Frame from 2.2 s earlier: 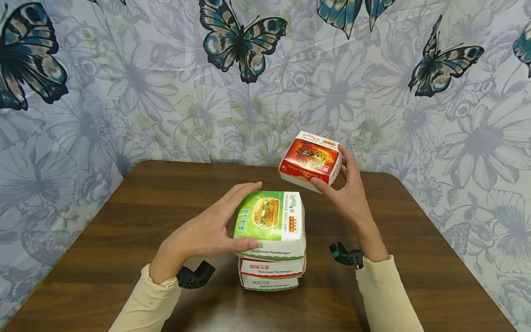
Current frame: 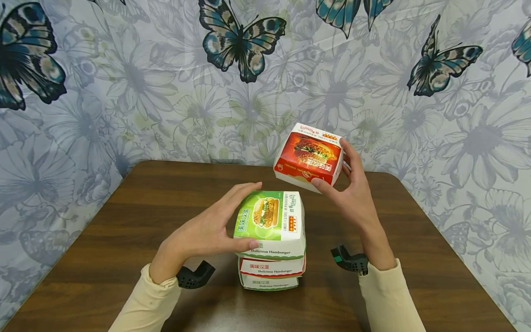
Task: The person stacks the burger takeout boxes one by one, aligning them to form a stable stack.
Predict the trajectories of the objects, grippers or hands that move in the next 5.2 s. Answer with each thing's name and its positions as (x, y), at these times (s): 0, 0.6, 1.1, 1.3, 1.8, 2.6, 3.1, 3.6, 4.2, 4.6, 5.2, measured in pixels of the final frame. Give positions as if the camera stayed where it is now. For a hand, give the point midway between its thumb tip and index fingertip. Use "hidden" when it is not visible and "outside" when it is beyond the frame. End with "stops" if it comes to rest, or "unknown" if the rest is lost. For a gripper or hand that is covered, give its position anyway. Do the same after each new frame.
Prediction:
red burger box: (309, 158) (307, 158) (305, 160) (304, 161) (301, 163) (296, 168) (292, 174) (287, 181) (282, 189) (278, 194) (272, 195)
left hand: (260, 214) (260, 213) (260, 213) (260, 213) (261, 213) (257, 209) (255, 207) (252, 205) stops
right hand: (329, 159) (329, 160) (328, 162) (328, 163) (325, 165) (320, 172) (316, 176) (312, 183) (306, 191) (304, 192) (299, 195)

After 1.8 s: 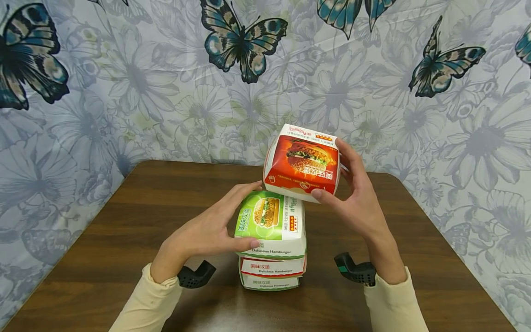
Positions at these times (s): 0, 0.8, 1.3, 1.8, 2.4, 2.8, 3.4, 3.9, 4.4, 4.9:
red burger box: (302, 163) (297, 169) (293, 174) (288, 181) (282, 189) (279, 194) (272, 195) (270, 196) (264, 199) (269, 197)
green burger box: (270, 224) (270, 224) (270, 224) (270, 224) (270, 224) (270, 224) (270, 224) (269, 246) stops
left hand: (262, 213) (258, 209) (256, 207) (253, 205) (250, 204) (250, 204) (249, 204) (247, 203) stops
right hand: (326, 165) (321, 173) (317, 177) (312, 183) (307, 191) (305, 193) (300, 195) (298, 198) (298, 202) (302, 196)

